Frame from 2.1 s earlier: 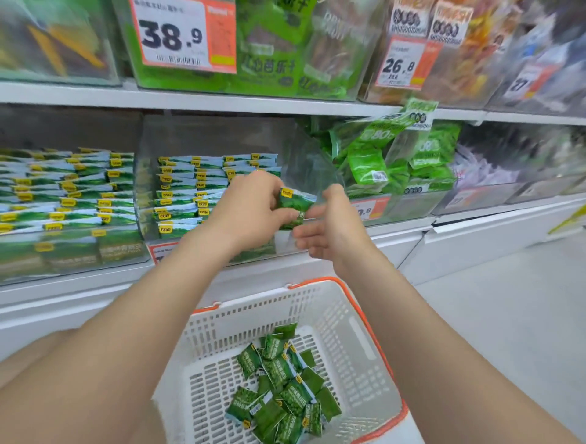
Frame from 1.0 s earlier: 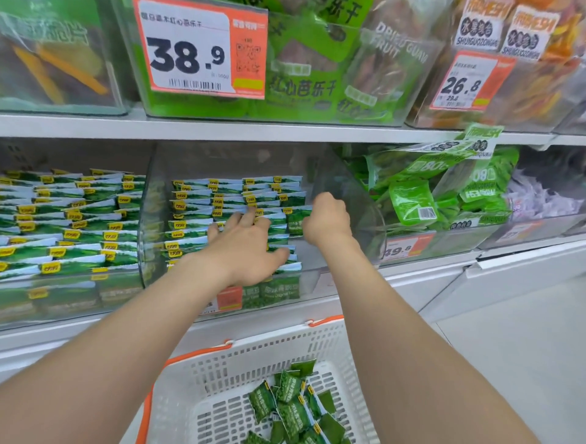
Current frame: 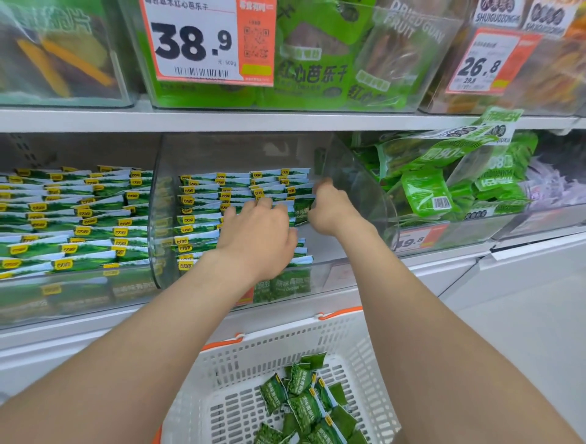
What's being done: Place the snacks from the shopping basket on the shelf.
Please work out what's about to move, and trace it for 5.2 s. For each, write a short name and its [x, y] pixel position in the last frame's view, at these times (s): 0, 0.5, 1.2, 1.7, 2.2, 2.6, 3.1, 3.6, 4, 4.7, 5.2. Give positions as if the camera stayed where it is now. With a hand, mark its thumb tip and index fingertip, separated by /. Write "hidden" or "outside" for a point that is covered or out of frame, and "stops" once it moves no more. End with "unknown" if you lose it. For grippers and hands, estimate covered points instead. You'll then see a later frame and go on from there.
small green pea snack packet: [306, 408] [306, 408] [307, 409] [307, 410] [348, 340] [352, 295] [315, 213] [303, 212] [302, 218] [308, 218] [308, 218]
left hand: [292, 227]/[275, 221] [327, 304]/[330, 301] [287, 432]/[316, 410] [291, 433]/[309, 413] [348, 353]/[349, 326] [357, 313]/[341, 275] [285, 236]/[281, 244] [284, 240]/[274, 261] [282, 239]/[273, 262] [307, 352]/[313, 347] [285, 406]/[311, 383]
right hand: [316, 212]/[322, 191] [347, 300]/[344, 289] [354, 360]/[339, 348] [341, 337]/[327, 328] [366, 331]/[347, 307] [360, 298]/[354, 291] [333, 218]/[336, 199] [313, 215]/[332, 186] [317, 221]/[307, 219] [352, 363]/[351, 368] [353, 356]/[344, 352]

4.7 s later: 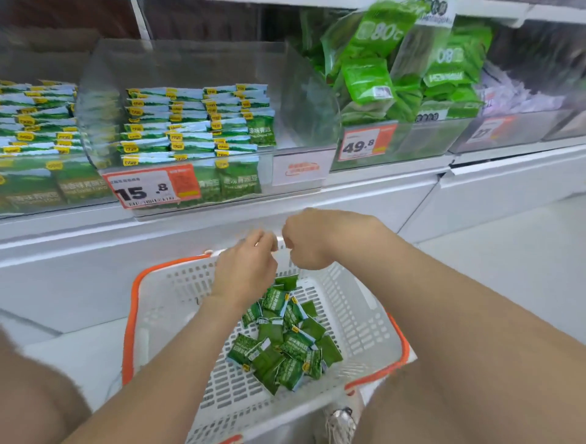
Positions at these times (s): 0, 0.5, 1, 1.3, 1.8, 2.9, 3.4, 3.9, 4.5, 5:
small green pea snack packet: [274, 299] [274, 299] [275, 296] [293, 259] [288, 210] [263, 133] stops
left hand: [265, 255]/[270, 250] [257, 317]/[282, 300] [271, 320]/[278, 303] [302, 273]/[290, 239] [309, 227]/[271, 182] [229, 139]/[223, 163] [228, 137]/[223, 163] [237, 156]/[239, 150] [261, 359]/[274, 348] [273, 347]/[278, 340]
right hand: [297, 249]/[297, 255] [306, 254]/[301, 255] [304, 245]/[311, 250] [322, 231]/[330, 237] [288, 212]/[290, 206] [276, 128]/[289, 106] [269, 129]/[269, 131] [274, 134]/[270, 138] [316, 292]/[310, 288] [318, 279]/[318, 286]

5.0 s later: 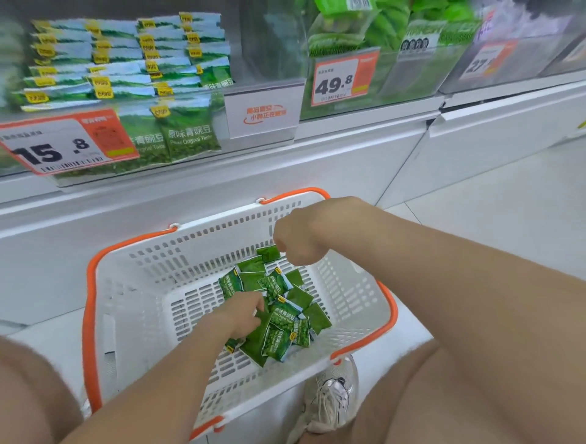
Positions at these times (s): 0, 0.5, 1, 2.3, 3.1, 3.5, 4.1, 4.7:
small green pea snack packet: [254, 325] [254, 209] [229, 122] [219, 85] [210, 76] stops
small green pea snack packet: [230, 327] [230, 327] [230, 327] [230, 327] [230, 327] [230, 327] [239, 339] [255, 253]
left hand: [257, 318]/[262, 311] [247, 196]/[255, 206] [224, 133]/[207, 126] [174, 123]/[164, 115] [200, 138]/[196, 137] [245, 286]/[245, 289] [220, 336]/[235, 305] [260, 256]/[247, 250]
right hand: [295, 243]/[297, 252] [271, 220]/[249, 184] [233, 97]/[230, 64] [217, 75]/[223, 49] [222, 108]/[228, 121] [281, 245]/[286, 252] [251, 238]/[254, 243] [273, 210]/[277, 212]

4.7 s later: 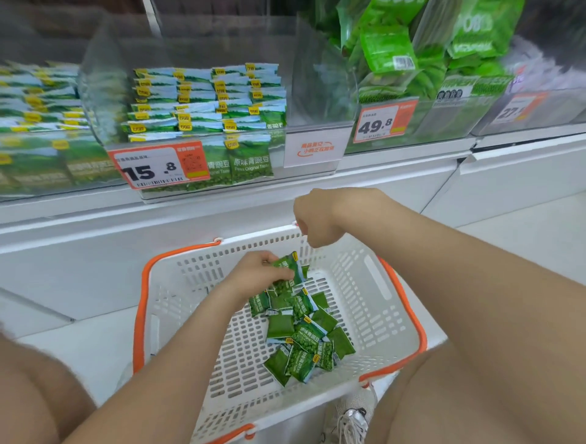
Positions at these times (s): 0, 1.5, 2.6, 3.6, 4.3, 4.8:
small green pea snack packet: [288, 271] [275, 119] [279, 119] [279, 119] [279, 119] hidden
small green pea snack packet: [300, 363] [300, 363] [300, 363] [302, 367] [290, 225] [290, 112]
left hand: [295, 273]/[282, 267] [237, 150]/[228, 145] [292, 227]/[284, 231] [294, 380]/[302, 370] [284, 203]/[289, 220] [262, 80]/[267, 134]
right hand: [314, 232]/[318, 234] [282, 110]/[280, 103] [289, 184]/[292, 184] [323, 263]/[325, 270] [296, 246]/[285, 207] [276, 124]/[310, 144]

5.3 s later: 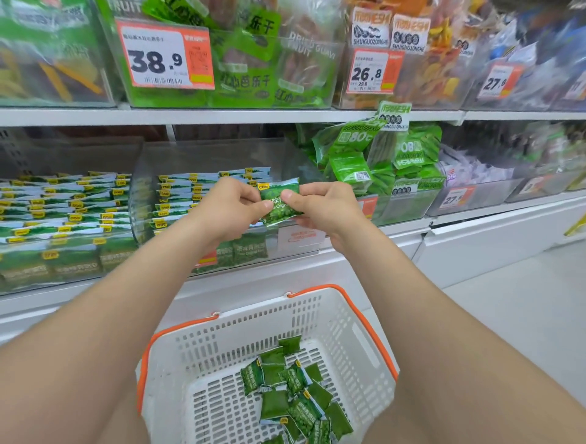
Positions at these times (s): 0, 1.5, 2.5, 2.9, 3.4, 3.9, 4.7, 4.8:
small green pea snack packet: [279, 201] [274, 219] [274, 219] [274, 219] [274, 219] [274, 219] hidden hidden
small green pea snack packet: [252, 376] [252, 376] [257, 372] [251, 393] [289, 319] [298, 270] [268, 225] [268, 227]
left hand: [273, 202]/[262, 216] [271, 231]/[263, 232] [256, 381]/[263, 378] [241, 384]/[250, 380] [285, 301]/[290, 306] [270, 260]/[297, 252] [253, 233]/[247, 227] [253, 235]/[247, 226]
right hand: [282, 193]/[296, 191] [300, 234]/[301, 240] [279, 300]/[275, 302] [277, 300]/[271, 296] [310, 299]/[295, 277] [300, 274]/[297, 256] [283, 212]/[277, 217] [284, 209]/[284, 212]

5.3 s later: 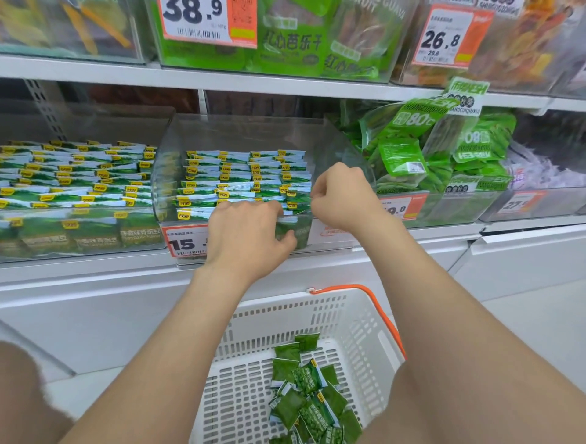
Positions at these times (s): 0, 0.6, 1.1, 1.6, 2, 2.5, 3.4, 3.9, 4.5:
small green pea snack packet: [289, 406] [289, 406] [291, 413] [312, 355] [338, 316] [348, 182] [306, 215] [301, 213] [308, 217]
left hand: [294, 224]/[281, 209] [311, 347]/[306, 354] [276, 419]/[303, 404] [311, 358]/[306, 353] [337, 329]/[338, 313] [282, 191]/[299, 179] [294, 209]/[296, 209] [285, 205]/[280, 218] [314, 324]/[309, 321]
right hand: [323, 198]/[317, 204] [341, 340]/[348, 349] [339, 353]/[343, 359] [350, 323]/[338, 326] [347, 312]/[352, 308] [358, 175]/[352, 165] [322, 203]/[337, 221] [312, 198]/[322, 218] [368, 343]/[370, 352]

